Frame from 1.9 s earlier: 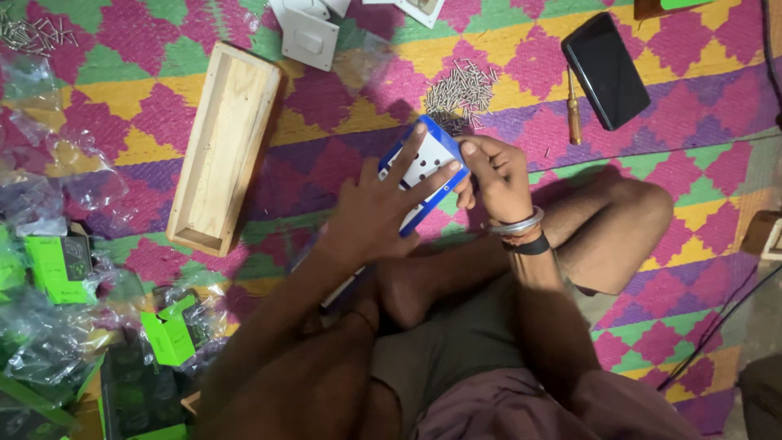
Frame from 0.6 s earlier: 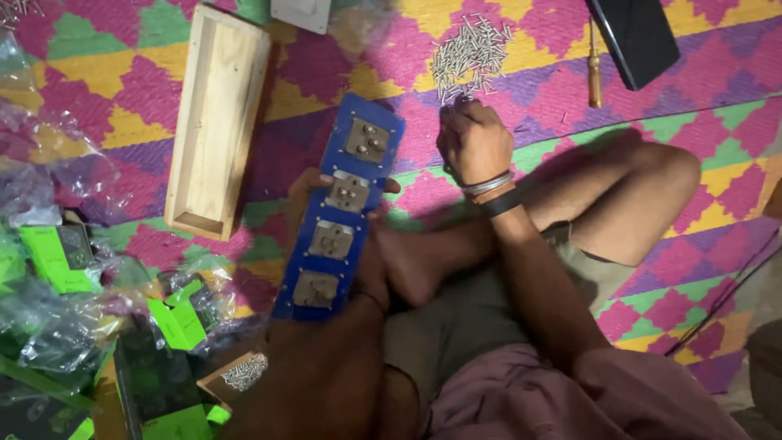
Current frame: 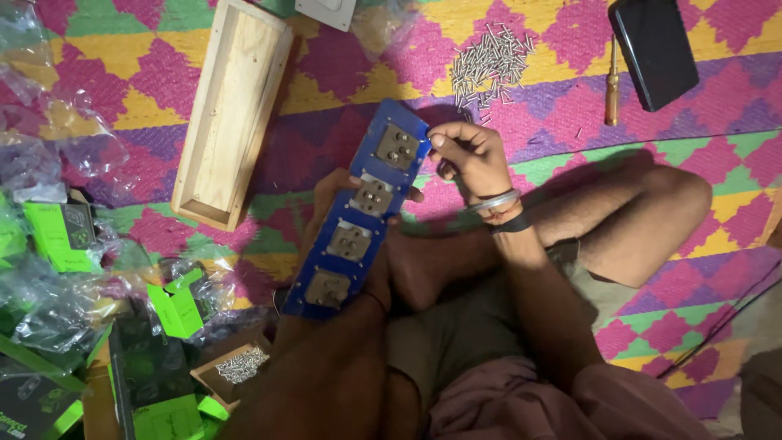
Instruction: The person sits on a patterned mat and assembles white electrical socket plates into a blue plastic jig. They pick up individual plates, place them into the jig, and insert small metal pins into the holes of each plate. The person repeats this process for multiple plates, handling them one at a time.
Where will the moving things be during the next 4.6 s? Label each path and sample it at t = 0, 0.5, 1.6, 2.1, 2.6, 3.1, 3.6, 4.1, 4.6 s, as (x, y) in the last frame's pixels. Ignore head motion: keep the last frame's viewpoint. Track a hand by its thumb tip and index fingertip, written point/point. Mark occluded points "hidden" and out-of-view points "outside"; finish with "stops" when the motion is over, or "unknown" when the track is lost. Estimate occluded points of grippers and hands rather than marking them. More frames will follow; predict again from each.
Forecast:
blue panel with white socket plates: (359, 211) (363, 212) (358, 210) (354, 210) (362, 210) (378, 214) stops
left hand: (356, 173)/(400, 167) (353, 183)/(382, 179) (345, 173)/(398, 156) (348, 171)/(402, 161) (360, 184)/(390, 165) (393, 175)/(421, 163) (395, 184)/(420, 150) (401, 185)/(425, 151) (390, 182)/(414, 142)
right hand: (438, 140)/(433, 137) (432, 140)/(431, 142) (432, 177)/(421, 142) (479, 138)/(475, 126) (443, 142)/(444, 135) (430, 125)/(429, 119) (428, 125)/(430, 123) (436, 112)/(442, 112) (435, 115)/(451, 115)

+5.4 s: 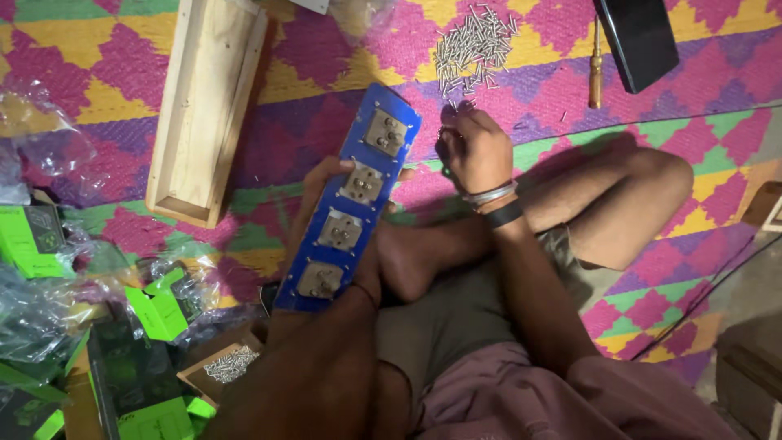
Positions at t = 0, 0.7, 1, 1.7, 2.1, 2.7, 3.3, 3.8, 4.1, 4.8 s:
left hand: (340, 170)/(379, 161) (354, 158)/(374, 122) (351, 163)/(369, 126) (352, 161)/(368, 115) (346, 160)/(367, 122) (342, 163)/(370, 150) (350, 158)/(372, 127) (332, 168)/(366, 133) (335, 166)/(361, 120) (347, 162)/(362, 125)
right hand: (450, 134)/(450, 126) (436, 139)/(435, 136) (410, 163)/(406, 160) (404, 163)/(407, 164) (421, 168)/(407, 162) (421, 183)/(406, 171) (430, 118)/(420, 118) (474, 99)/(470, 99) (446, 133)/(444, 120) (453, 132)/(452, 125)

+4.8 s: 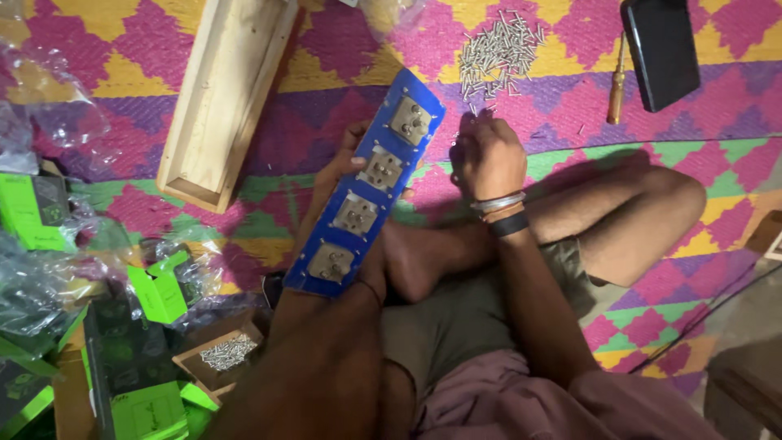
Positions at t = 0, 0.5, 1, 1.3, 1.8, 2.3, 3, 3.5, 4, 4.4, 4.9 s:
blue panel with white socket plates: (368, 186) (368, 186) (375, 187) (376, 186) (389, 195) (390, 194) (380, 190) (385, 189) (385, 194) (378, 195) (234, 76)
left hand: (362, 157)/(378, 121) (363, 157)/(381, 124) (387, 147)/(398, 107) (389, 158)/(399, 115) (407, 172)/(415, 129) (408, 173)/(417, 129) (402, 159)/(415, 115) (403, 162)/(415, 119) (414, 159)/(422, 108) (411, 154)/(413, 110) (257, 101)/(225, 45)
right hand: (468, 136)/(467, 129) (465, 139)/(467, 129) (471, 132)/(468, 122) (475, 121)/(479, 118) (439, 139)/(436, 131) (438, 141)/(434, 133) (421, 135)/(425, 125) (426, 122)/(436, 116) (422, 121)/(441, 116) (425, 104)/(435, 97) (451, 90)/(457, 90)

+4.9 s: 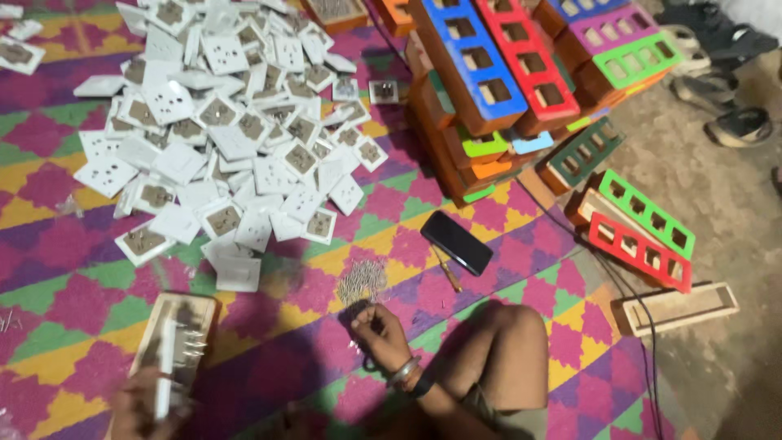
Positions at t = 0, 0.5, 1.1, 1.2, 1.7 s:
blue panel with white socket plates: (167, 373) (141, 415) (169, 370) (171, 367) (116, 344)
long wooden box: (169, 361) (169, 361) (169, 361) (155, 383) (132, 339)
left hand: (189, 385)/(161, 352) (192, 398)/(179, 346) (220, 394)/(140, 355) (212, 421)/(111, 388) (171, 416)/(116, 400)
right hand: (346, 315)/(350, 313) (344, 328)/(348, 327) (352, 335)/(355, 333) (351, 338)/(354, 334) (312, 331)/(314, 302)

